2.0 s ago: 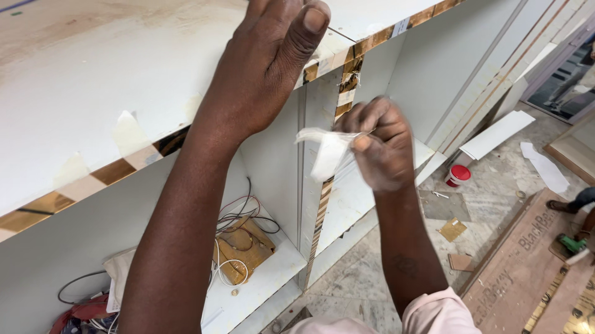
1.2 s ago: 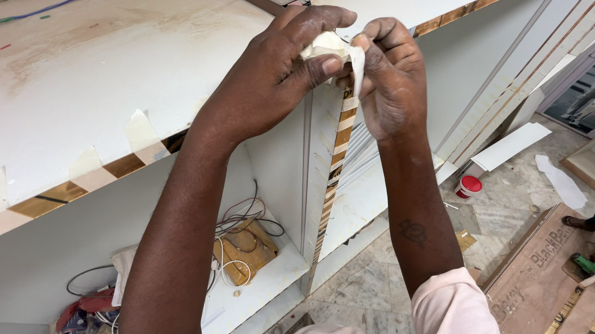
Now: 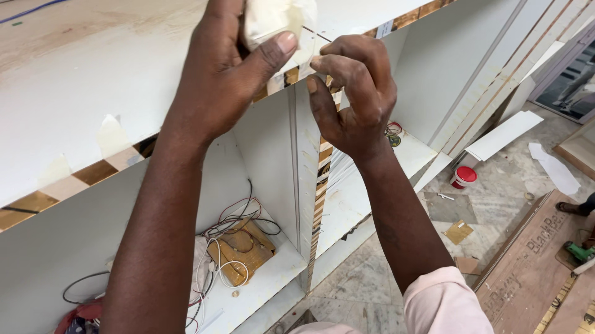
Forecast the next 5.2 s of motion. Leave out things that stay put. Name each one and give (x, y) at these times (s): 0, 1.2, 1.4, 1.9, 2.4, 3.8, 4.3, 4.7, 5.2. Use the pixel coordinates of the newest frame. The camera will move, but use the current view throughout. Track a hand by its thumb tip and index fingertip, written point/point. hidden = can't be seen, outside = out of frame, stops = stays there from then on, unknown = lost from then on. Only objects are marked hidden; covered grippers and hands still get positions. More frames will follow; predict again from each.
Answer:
ball of crumpled masking tape: (277, 20) (269, 32) (274, 38) (289, 48) (297, 64) (281, 53) (291, 59) (287, 58) (282, 56)
left hand: (287, 47)/outside (277, 49)/(273, 34) (293, 61)/(278, 26) (310, 86)/(292, 16) (315, 107)/(300, 37) (310, 87)/(268, 47) (300, 77)/(268, 88) (301, 77)/(284, 78) (300, 75)/(277, 69)
right hand: (313, 66)/(319, 58) (397, 24)/(395, 26) (359, 72)/(364, 66) (332, 89)/(348, 69) (316, 95)/(347, 69) (302, 107)/(299, 93) (304, 90)/(312, 93) (312, 99)/(320, 102) (307, 108)/(339, 96)

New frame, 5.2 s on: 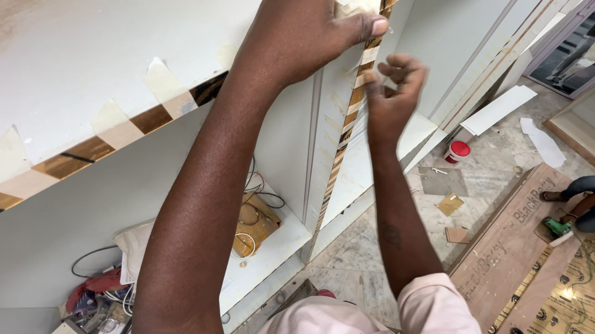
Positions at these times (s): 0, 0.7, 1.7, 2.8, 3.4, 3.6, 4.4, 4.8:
ball of crumpled masking tape: (357, 6) (363, 5) (359, 2) outside outside outside outside outside
strip of masking tape: (370, 56) (379, 74) (404, 34) hidden hidden hidden hidden hidden
left hand: (379, 27)/(345, 22) (388, 47)/outside (374, 42)/outside (393, 24)/outside outside outside outside outside
right hand: (364, 69)/(395, 57) (377, 68)/(387, 72) (415, 24)/(418, 31) (386, 8)/(392, 0) outside outside outside outside

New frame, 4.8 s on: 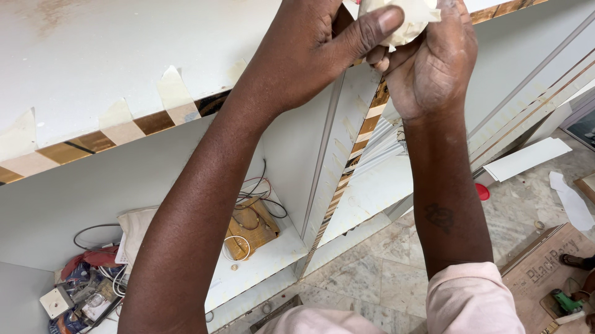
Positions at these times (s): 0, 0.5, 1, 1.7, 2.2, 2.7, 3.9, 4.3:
ball of crumpled masking tape: (402, 19) (381, 31) (361, 24) (335, 15) (339, 14) (330, 14) stops
left hand: (391, 25)/(383, 19) (388, 29)/(381, 8) outside (362, 12)/outside (369, 13)/outside (362, 10)/outside (359, 18)/outside (357, 16)/outside
right hand: outside (425, 26)/(408, 8) unknown

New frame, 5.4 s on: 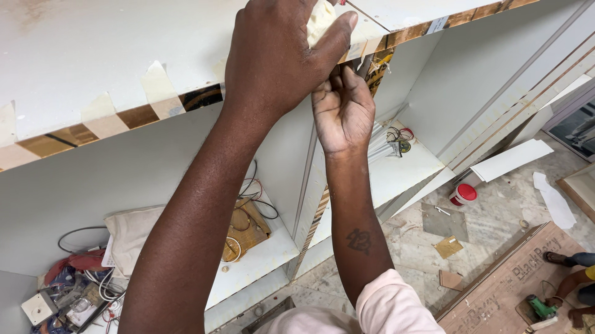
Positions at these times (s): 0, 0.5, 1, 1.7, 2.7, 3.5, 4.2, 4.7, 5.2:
ball of crumpled masking tape: (321, 21) (325, 20) (327, 22) (327, 22) (325, 24) (327, 31) (326, 31) (326, 23) (339, 20)
strip of masking tape: (356, 50) (356, 50) (356, 50) (356, 50) (356, 50) (356, 50) (356, 50) (367, 49) (370, 31)
left hand: (351, 21)/outside (354, 21)/outside (355, 25)/outside (355, 20)/(333, 4) (350, 24)/(337, 0) (357, 30)/(338, 8) (357, 29)/(339, 8) (353, 24)/(334, 2) (348, 49)/outside
right hand: (355, 71)/(347, 57) (356, 66)/(345, 53) (357, 70)/(347, 57) (365, 67)/(353, 62) (360, 71)/(355, 60) (357, 70)/(353, 60) (376, 75)/(348, 77) (382, 60)/(370, 74) unknown

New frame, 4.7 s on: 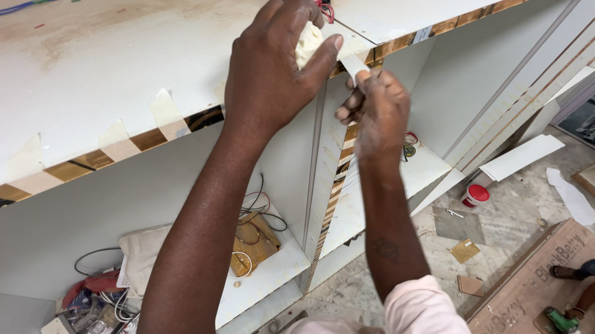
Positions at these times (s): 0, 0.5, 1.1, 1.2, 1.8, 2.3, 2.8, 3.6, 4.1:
ball of crumpled masking tape: (309, 44) (321, 39) (327, 21) (327, 21) (323, 22) (334, 28) (330, 25) (320, 29) (325, 34)
strip of masking tape: (352, 63) (353, 47) (353, 22) (353, 21) (370, 16) (376, 5) (360, 23) hidden hidden
left hand: (334, 42)/(315, 24) (333, 65)/outside (341, 50)/outside (338, 49)/outside (344, 48)/outside (355, 61)/outside (353, 52)/outside (346, 39)/(319, 17) (353, 52)/outside

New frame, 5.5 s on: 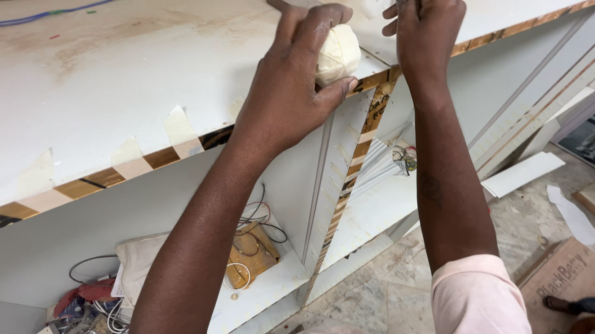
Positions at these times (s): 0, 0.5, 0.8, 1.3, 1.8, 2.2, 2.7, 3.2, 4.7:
ball of crumpled masking tape: (337, 54) (330, 51) (324, 49) (325, 48) (338, 65) (337, 73) (340, 69) (343, 70) (346, 84)
strip of masking tape: hidden (370, 37) (340, 45) hidden hidden hidden hidden hidden hidden
left hand: (353, 81)/(343, 11) (362, 87)/(322, 11) (359, 82)/outside (361, 85)/(320, 7) (370, 94)/(335, 29) (364, 93)/(334, 19) (370, 94)/(331, 29) (368, 96)/(333, 33) (366, 114)/(344, 52)
right hand: outside/(392, 1) (368, 31)/(368, 26) (363, 91)/(346, 37) (397, 47)/(399, 36) (346, 145)/(346, 136) (345, 127)/(342, 110) (340, 126)/(331, 103) (341, 131)/(334, 114) (363, 151)/(383, 139)

